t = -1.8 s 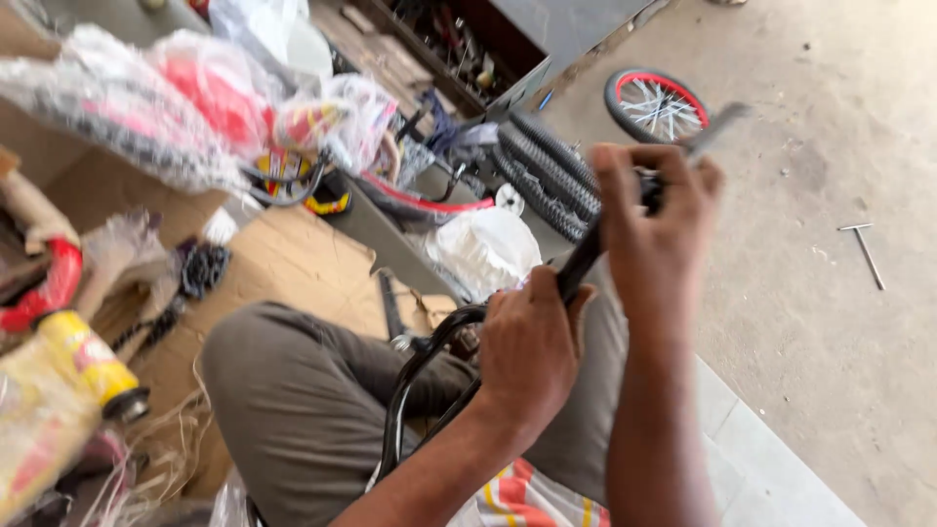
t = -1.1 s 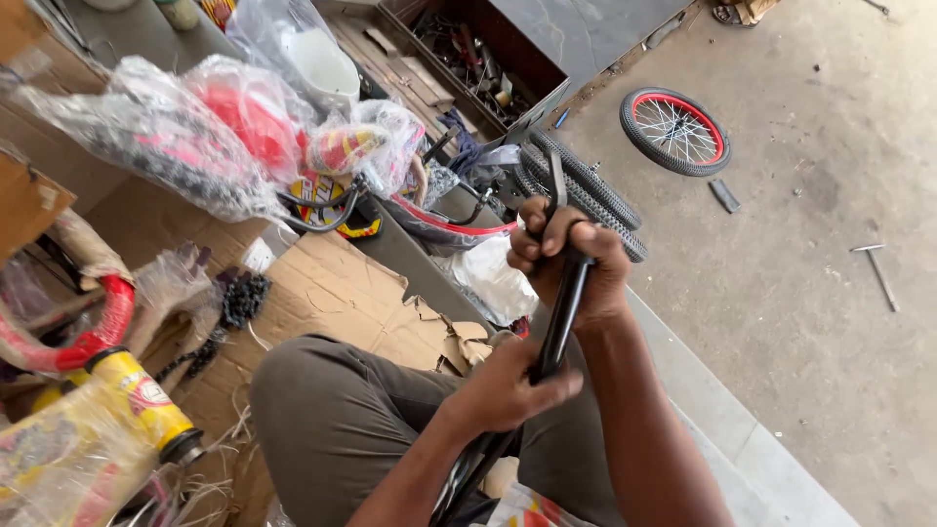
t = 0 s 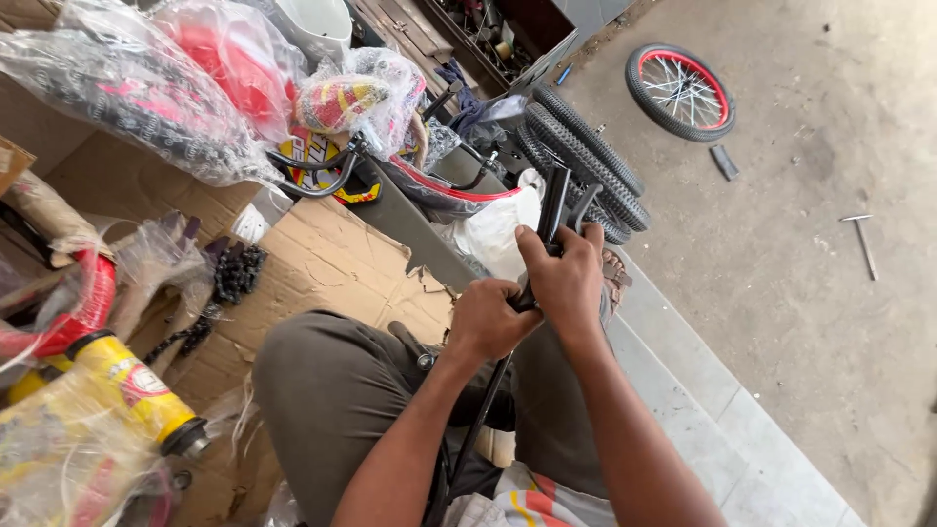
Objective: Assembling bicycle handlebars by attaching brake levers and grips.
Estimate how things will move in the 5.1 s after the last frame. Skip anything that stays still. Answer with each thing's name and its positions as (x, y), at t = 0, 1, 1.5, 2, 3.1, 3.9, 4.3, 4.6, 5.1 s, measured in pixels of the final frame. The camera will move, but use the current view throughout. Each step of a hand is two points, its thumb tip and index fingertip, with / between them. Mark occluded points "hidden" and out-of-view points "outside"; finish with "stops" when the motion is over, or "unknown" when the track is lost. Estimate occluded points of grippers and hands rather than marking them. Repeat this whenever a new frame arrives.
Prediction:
black bicycle handlebar: (480, 417) (465, 414) (465, 412) (456, 429) (428, 267) (424, 276) (418, 281) (412, 275) (379, 252)
black brake lever: (571, 234) (565, 242) (545, 244) (547, 266) (549, 265) (548, 267) (532, 286) (535, 284) (513, 207)
black brake lever: hidden hidden hidden hidden (267, 220) (223, 262) (247, 265) (251, 240) hidden
left hand: (539, 308)/(513, 316) (536, 307)/(506, 310) (529, 309)/(512, 317) (538, 312)/(522, 323) (292, 223)/(308, 235) (333, 289)/(330, 240) (323, 283)/(325, 237) (316, 261)/(324, 227) (294, 287)/(304, 235)
right hand: (520, 229)/(538, 246) (504, 246)/(534, 262) (506, 244)/(522, 266) (552, 256)/(552, 252) (587, 299)/(568, 315) (576, 294)/(574, 314) (523, 311)/(529, 250) (525, 318)/(529, 256) (585, 248)/(632, 220)

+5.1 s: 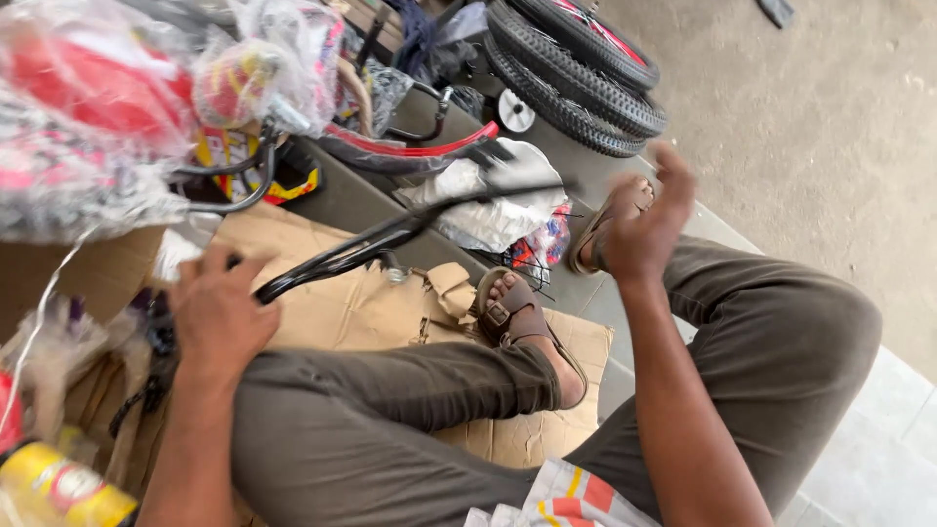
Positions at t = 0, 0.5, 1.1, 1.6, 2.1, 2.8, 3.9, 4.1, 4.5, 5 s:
black bicycle handlebar: (359, 249) (327, 236) (337, 216) hidden hidden (354, 228) hidden hidden (430, 495) (430, 495)
black brake lever: (495, 161) (314, 140) hidden hidden hidden (374, 117) hidden hidden (442, 491) (442, 491)
red handlebar grip: hidden hidden hidden hidden hidden hidden (673, 364) (588, 452) (548, 459) outside
red handlebar grip: hidden hidden hidden hidden hidden hidden (650, 319) (560, 412) (525, 439) outside
clear plastic grip wrapper: hidden hidden hidden hidden hidden hidden (661, 339) (574, 432) (550, 416) (601, 356)
left hand: (278, 310)/(271, 254) (253, 317)/(245, 286) (297, 271)/(284, 217) unknown
right hand: (585, 195)/(635, 150) (456, 275)/(458, 248) (530, 271)/(524, 251) (778, 373)/(787, 361) (764, 367)/(739, 366) (506, 239)/(505, 238) (736, 289)/(729, 289) (640, 374)/(633, 374) (562, 408)/(560, 406) (608, 323)/(600, 326)

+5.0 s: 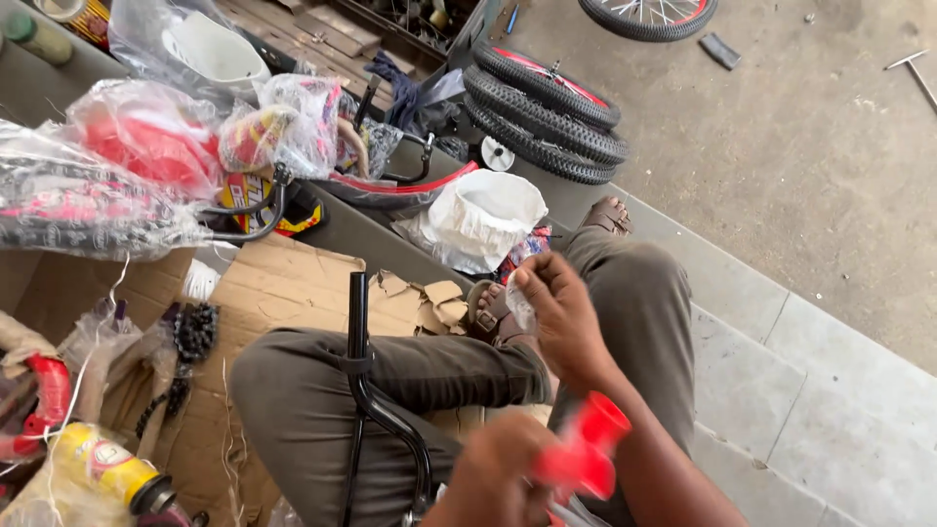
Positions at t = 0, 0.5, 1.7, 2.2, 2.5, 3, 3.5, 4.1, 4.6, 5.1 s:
red handlebar grip: (597, 425) (483, 399) (492, 375) (490, 380) (488, 407) (470, 400) (479, 396) (466, 395) (487, 400) (492, 392)
red handlebar grip: (574, 468) (447, 399) (473, 345) (479, 368) (466, 403) (454, 383) (457, 389) (441, 383) (464, 391) (466, 389)
clear plastic grip wrapper: (520, 300) (481, 354) (481, 362) (506, 420) (231, 134) hidden hidden hidden hidden hidden
left hand: (562, 471)/(552, 458) (476, 414)/(464, 404) (467, 373)/(450, 386) (479, 428)/(464, 434) (204, 219)/(177, 198) (488, 396)/(467, 355) (468, 413)/(473, 390) (460, 402)/(473, 385) (476, 417)/(488, 381) (471, 387)/(491, 373)
right hand: (521, 270)/(519, 276) (513, 331)/(485, 322) (505, 307)/(485, 315) (474, 326)/(460, 351) (453, 355)/(453, 373) (467, 341)/(459, 347) (493, 374)/(467, 364) (798, 293)/(772, 227) (500, 369)/(479, 351) (483, 379)/(474, 359)

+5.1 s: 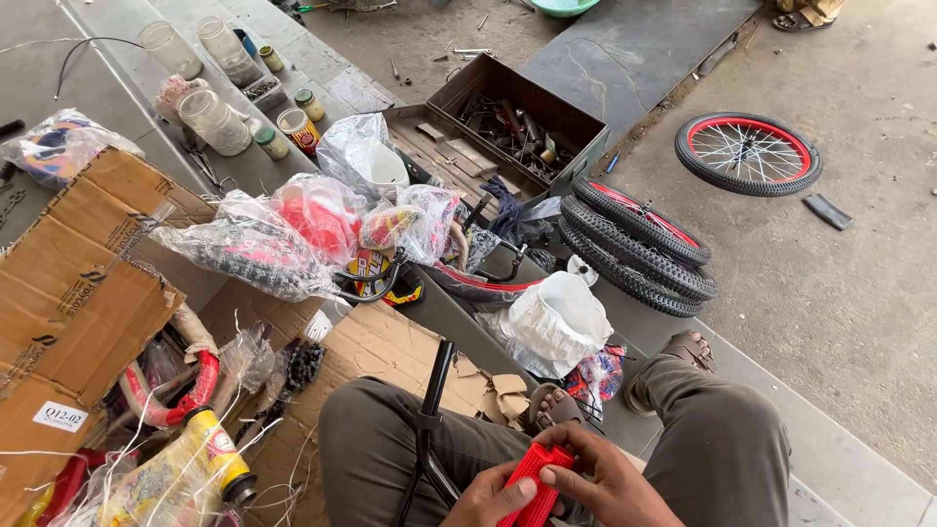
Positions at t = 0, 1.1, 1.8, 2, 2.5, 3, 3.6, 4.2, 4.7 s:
black bicycle handlebar: (427, 465) (461, 499) (502, 385) (511, 467) (569, 463) (479, 459) (470, 455) (457, 446) (480, 434)
black brake lever: (426, 420) hidden hidden hidden (535, 368) (643, 500) (648, 502) (629, 474) (616, 448)
black brake lever: hidden hidden hidden hidden hidden (352, 453) (350, 442) (350, 444) (376, 434)
red handlebar grip: (548, 487) (594, 434) (607, 407) (664, 404) (716, 430) outside outside outside outside
red handlebar grip: (523, 477) (434, 426) (477, 390) (493, 386) (460, 438) outside outside outside (575, 522)
left hand: (527, 477)/(549, 472) (458, 415)/(428, 421) (500, 399)/(504, 386) (525, 394)/(531, 379) (523, 451)/(522, 414) outside/(611, 518) outside outside/(620, 510) outside/(616, 488)
right hand: (540, 467)/(535, 449) (606, 407)/(582, 383) (621, 398)/(594, 380) (688, 399)/(650, 365) (739, 433)/(708, 384) outside outside outside outside/(688, 518)

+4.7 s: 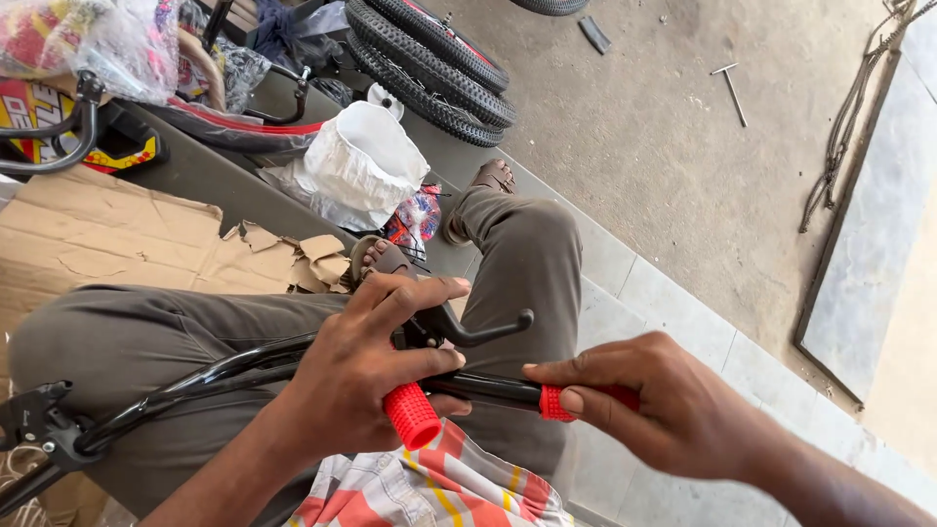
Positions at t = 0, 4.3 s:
left hand: (465, 419)/(453, 364) (306, 345)/(297, 333)
right hand: (564, 399)/(526, 370) (539, 141)/(536, 149)

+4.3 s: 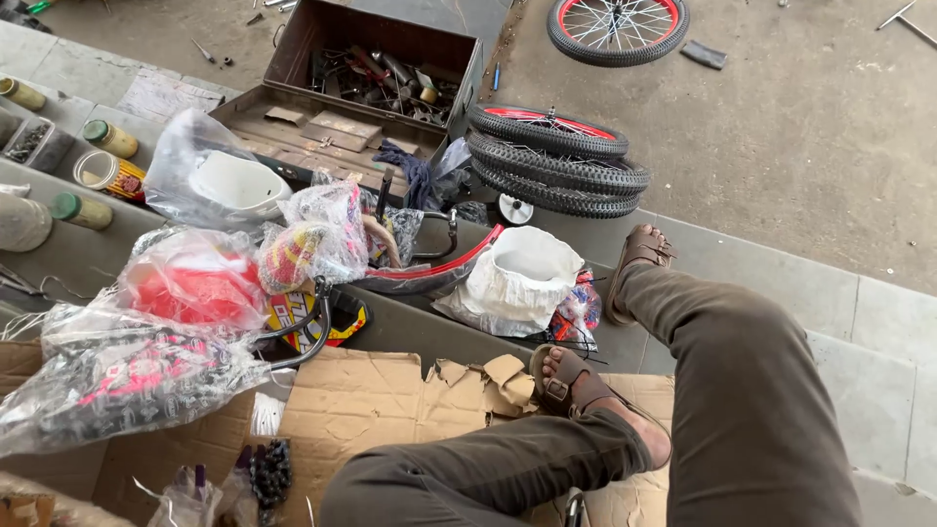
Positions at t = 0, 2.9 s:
left hand: outside/(460, 521) outside
right hand: (640, 235)/(640, 242) outside/(702, 482)

